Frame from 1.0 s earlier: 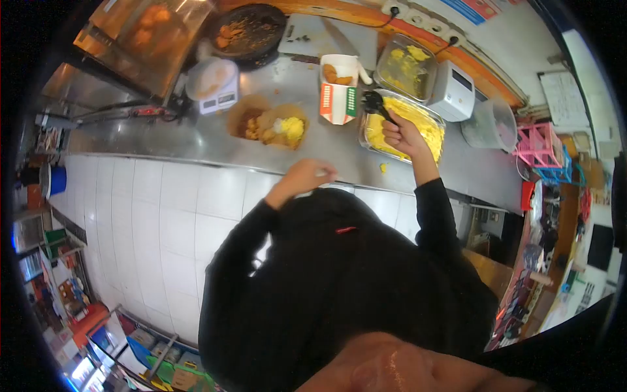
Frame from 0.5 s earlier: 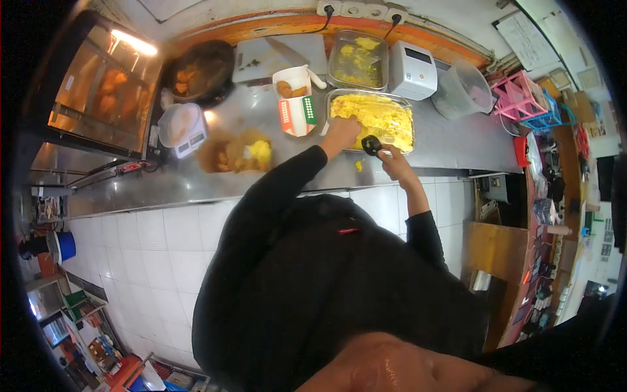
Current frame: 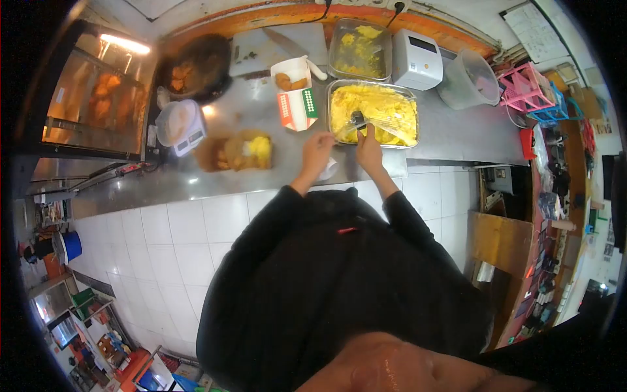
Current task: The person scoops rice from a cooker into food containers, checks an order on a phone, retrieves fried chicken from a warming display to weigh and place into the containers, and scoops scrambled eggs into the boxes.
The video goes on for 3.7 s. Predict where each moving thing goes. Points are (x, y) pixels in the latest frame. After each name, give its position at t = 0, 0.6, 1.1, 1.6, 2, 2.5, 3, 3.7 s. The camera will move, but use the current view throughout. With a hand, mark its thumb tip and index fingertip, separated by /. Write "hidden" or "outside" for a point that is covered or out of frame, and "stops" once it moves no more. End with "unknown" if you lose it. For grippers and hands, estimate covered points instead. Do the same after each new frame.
black serving scoop: (359, 121) (350, 134) (361, 132) (364, 134) (365, 128) (263, 118) (209, 143) (245, 105)
small clear plastic cup: (328, 169) (338, 164) (336, 166) (334, 164) (334, 165) (272, 204) (229, 239) (233, 232)
left hand: (332, 138)/(332, 136) (334, 143)/(341, 144) (337, 148)/(345, 143) (336, 147)/(344, 140) (337, 147)/(342, 142) (270, 212)/(277, 192) (232, 244)/(239, 235) (236, 242)/(235, 227)
right hand: (358, 134)/(368, 124) (358, 142)/(356, 130) (373, 139)/(369, 125) (377, 138)/(371, 130) (380, 124)/(376, 131) (281, 105)/(292, 112) (221, 139)/(210, 139) (259, 107)/(256, 103)

